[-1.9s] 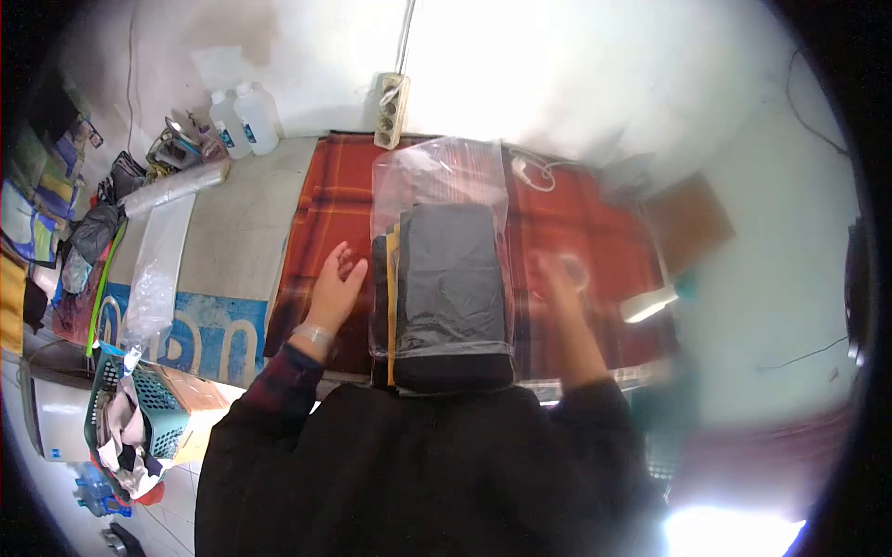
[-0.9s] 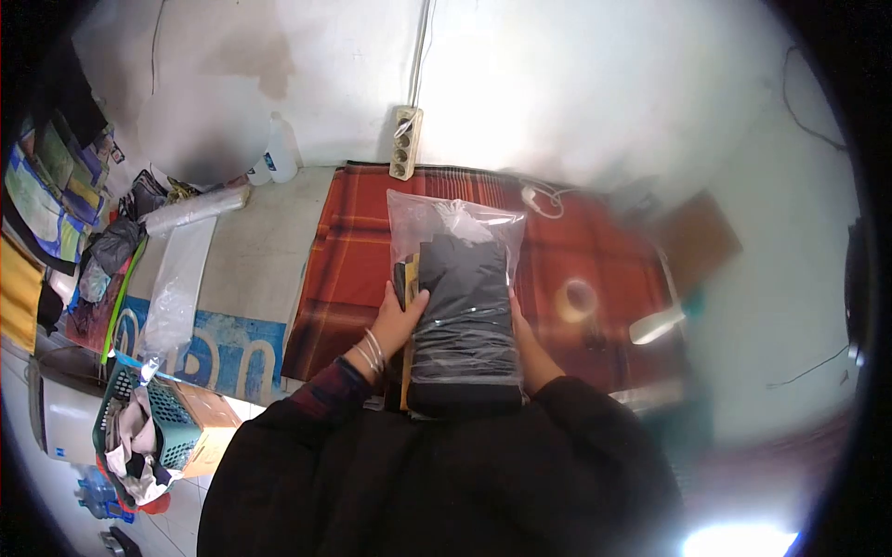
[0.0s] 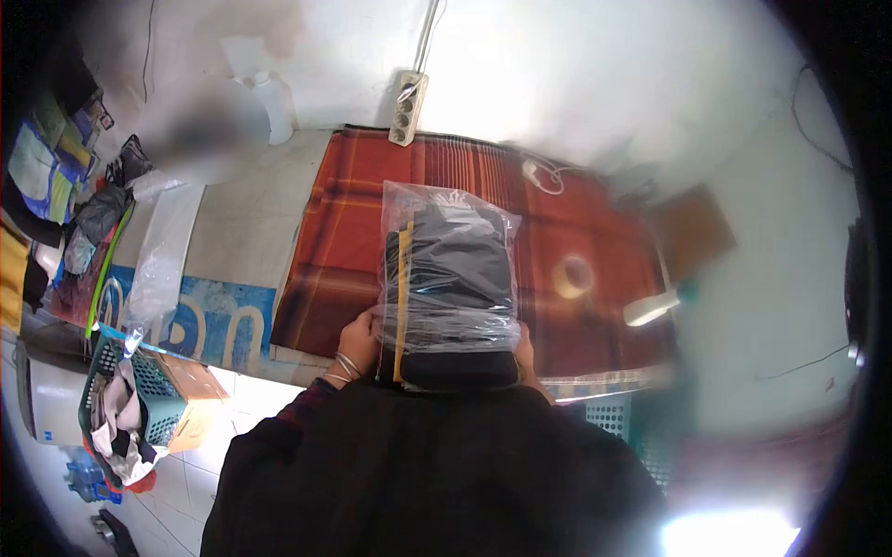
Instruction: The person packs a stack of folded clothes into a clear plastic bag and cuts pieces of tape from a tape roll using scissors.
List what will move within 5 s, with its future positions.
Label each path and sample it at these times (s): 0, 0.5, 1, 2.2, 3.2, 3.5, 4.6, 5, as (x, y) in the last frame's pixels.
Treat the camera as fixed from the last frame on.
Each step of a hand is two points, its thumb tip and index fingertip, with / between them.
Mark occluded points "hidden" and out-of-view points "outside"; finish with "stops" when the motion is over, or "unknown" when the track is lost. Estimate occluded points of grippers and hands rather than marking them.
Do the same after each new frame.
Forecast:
stack of folded clothes: (450, 299) (446, 271) (451, 266) (451, 215) (434, 198) (430, 206) (406, 201) (406, 214)
clear plastic bag: (450, 272) (447, 251) (452, 249) (445, 247) (452, 219) (443, 223) (404, 235) (408, 243)
left hand: (378, 316)/(374, 300) (391, 327)/(401, 317) (381, 335)/(384, 319) (364, 326)/(376, 305) (500, 237)/(495, 214) (498, 261)/(494, 234) (366, 259)/(329, 231) (366, 276)/(352, 267)
right hand: (500, 332)/(511, 320) (497, 342)/(502, 328) (492, 344)/(497, 327) (457, 292)/(471, 273) (460, 293)/(465, 278) (454, 278)/(461, 265) (460, 265)/(465, 267) (457, 311)/(462, 324)

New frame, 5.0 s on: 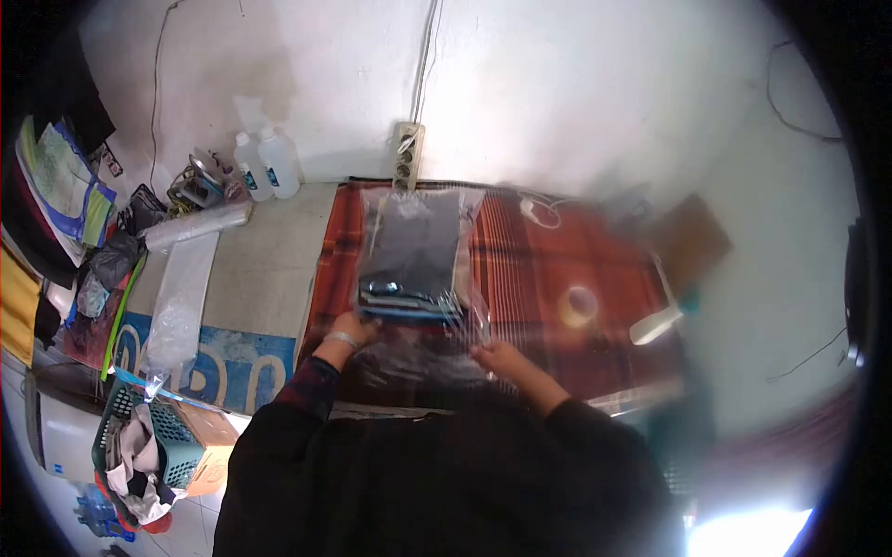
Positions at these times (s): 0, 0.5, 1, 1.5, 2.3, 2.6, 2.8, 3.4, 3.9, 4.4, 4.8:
stack of folded clothes: (414, 262) (430, 301) (430, 318) (441, 219) (443, 284) (446, 300) (447, 322) (466, 322) stops
clear plastic bag: (418, 290) (431, 326) (434, 289) (445, 197) (452, 245) (455, 266) (462, 280) (489, 277) (431, 275) (449, 284) (503, 291)
left hand: (381, 323)/(367, 315) (351, 359)/(358, 361) (342, 184)/(350, 191) (379, 125)/(388, 127) (344, 111)/(356, 107) (345, 180)/(348, 163) (315, 195)/(318, 191) (283, 124)/(288, 122) (269, 122)/(259, 128) (258, 134)/(248, 140) (309, 85)/(247, 64)
right hand: (470, 350)/(475, 362) (524, 369)/(522, 378) (556, 190)/(549, 203) (562, 135)/(559, 143) (596, 161)/(588, 160) (603, 207)/(602, 215) (614, 231)/(632, 243) (623, 199)/(621, 197) (656, 207)/(647, 191) (710, 253)/(677, 124) (603, 189)/(584, 187)

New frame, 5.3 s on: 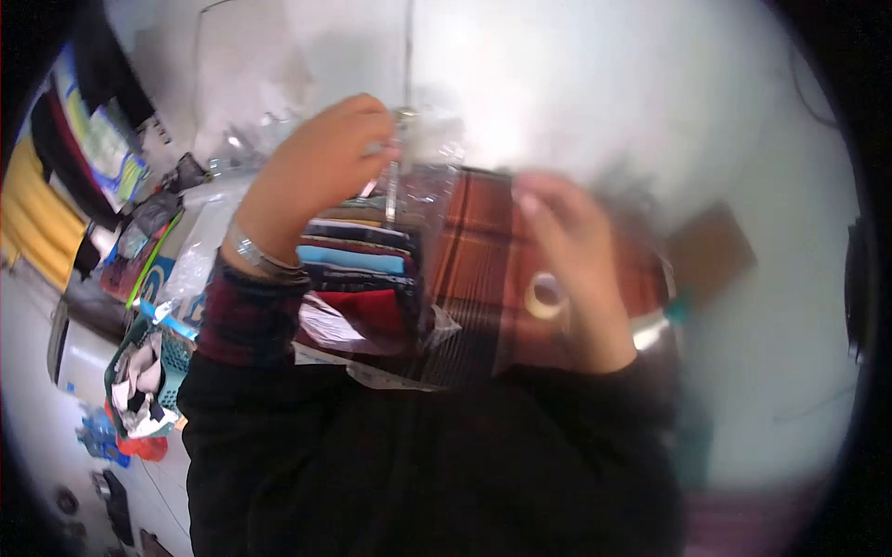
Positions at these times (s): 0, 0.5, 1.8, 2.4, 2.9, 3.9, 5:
clear plastic bag: (365, 237) (383, 249) (354, 250) (360, 244) (366, 253) (364, 250) (349, 261)
scissors: hidden (569, 329) (569, 168) (460, 133) (536, 233) (482, 217) (464, 224)
left hand: (395, 157)/(391, 138) (390, 154)/(376, 152) (386, 159)/(381, 154) (412, 200)/(391, 171) (425, 202)/(399, 188) (418, 201)/(409, 188) (376, 184)/(370, 172)
right hand: (530, 192)/(523, 180) (562, 341)/(579, 341) (534, 215)/(546, 182) (436, 177)/(457, 157) (542, 268)/(563, 233) (487, 248)/(520, 217) (482, 250)/(516, 229)

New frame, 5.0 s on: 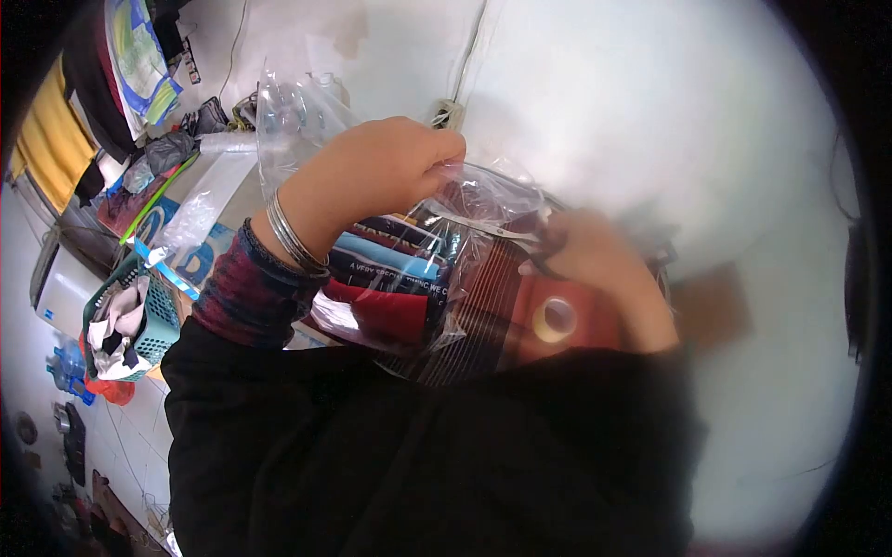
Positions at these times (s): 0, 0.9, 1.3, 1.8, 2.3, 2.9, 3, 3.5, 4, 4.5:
clear plastic bag: (397, 251) (396, 244) (398, 246) (390, 251) (389, 251) (393, 253) (392, 253) (390, 255) (386, 260) (373, 254)
scissors: (513, 237) (512, 229) (520, 233) (524, 240) (527, 243) (508, 249) (507, 249) (498, 246) (493, 246) (479, 247)
left hand: (447, 176)/(441, 161) (422, 180)/(427, 166) (444, 204)/(433, 180) (427, 207)/(431, 190) (430, 202)/(433, 185) (450, 205)/(441, 193) (448, 203)/(440, 191) (438, 202)/(437, 191) (433, 210)/(433, 189) (390, 172)/(387, 164)
right hand: (527, 268)/(562, 254) (518, 262)/(552, 245) (533, 268)/(569, 258) (526, 274)/(554, 248) (531, 273)/(557, 250) (520, 261)/(532, 237) (526, 257)/(533, 234) (513, 253)/(527, 230) (487, 260)/(510, 236) (485, 258)/(513, 233)

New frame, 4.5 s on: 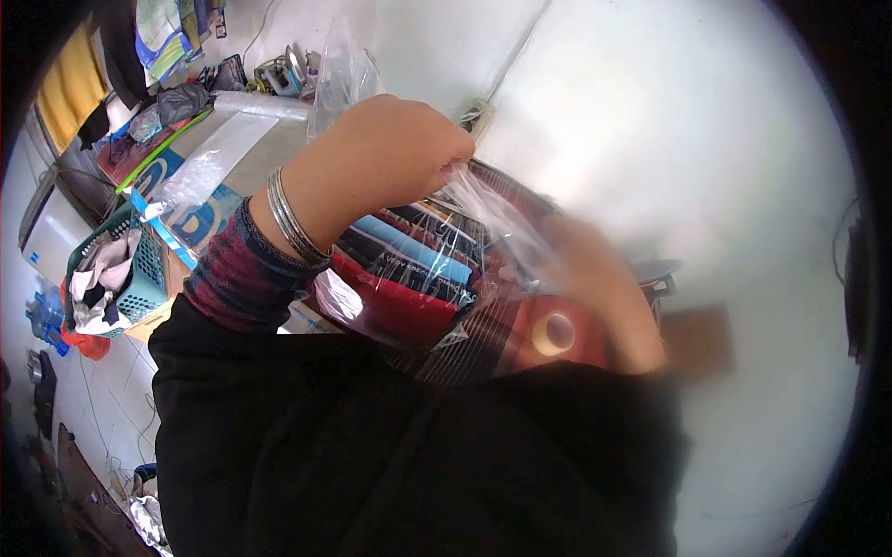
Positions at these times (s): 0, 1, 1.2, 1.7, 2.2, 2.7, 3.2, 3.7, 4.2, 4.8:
clear plastic bag: (411, 248) (407, 252) (407, 254) (407, 253) (403, 260) (406, 229) (404, 230) (400, 228) (398, 224) (388, 229)
scissors: (513, 256) (499, 232) (492, 218) (495, 203) (485, 213) (475, 224) (444, 207) (434, 199) (416, 188) (408, 185)
left hand: (445, 165)/(443, 155) (448, 172)/(446, 171) (449, 172)/(446, 168) (452, 168)/(450, 162) (425, 174)/(469, 120) (357, 93)/(376, 123) (346, 130)/(353, 128) (333, 129)/(339, 126) (340, 118)/(344, 118) (341, 125)/(342, 125)
right hand: (520, 269)/(547, 248) (507, 250)/(520, 235) (495, 238)/(504, 218) (472, 228)/(485, 207) (462, 232)/(470, 213) (461, 235)/(476, 219) (439, 223)/(461, 201) (434, 221)/(453, 206) (417, 200)/(438, 178) (405, 198)/(424, 177)

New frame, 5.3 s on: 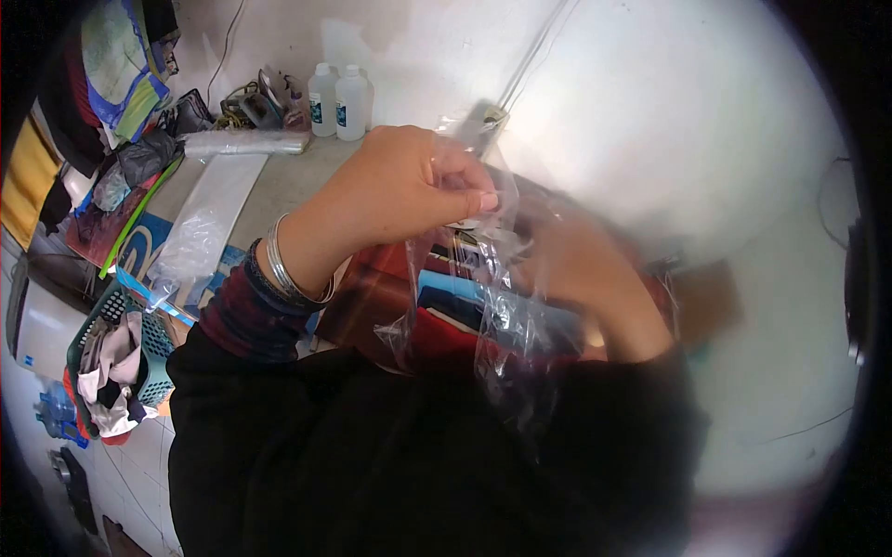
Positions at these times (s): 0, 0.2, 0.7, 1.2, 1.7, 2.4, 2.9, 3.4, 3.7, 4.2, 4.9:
clear plastic bag: (471, 281) (468, 283) (474, 283) (477, 307) stops
scissors: (507, 251) (498, 241) (508, 236) (505, 236) (576, 408) (587, 368) (592, 367) (596, 365) (596, 365) (596, 365) hidden
strip of clear plastic: hidden hidden hidden (458, 211) (238, 267) (564, 450) (673, 431) (689, 449) (674, 443) (700, 444) (685, 423)
left hand: (476, 204)/(467, 204) (478, 197)/(470, 195) (500, 208)/(484, 200) (464, 137)/(467, 130) (161, 276)/(166, 265) (561, 460)/(566, 424) (663, 458)/(670, 399) (659, 470)/(657, 465) (664, 462)/(659, 451) (690, 500)/(691, 490) (686, 436)/(701, 414)
right hand: (505, 262)/(511, 222) (495, 260)/(497, 216) (508, 260)/(511, 221) (510, 252)/(522, 223) (569, 417)/(584, 416) (589, 393)/(599, 386) (693, 430)/(686, 412) (733, 404)/(725, 419) (705, 404)/(697, 402) (696, 424)/(693, 418) (682, 419)/(682, 404)

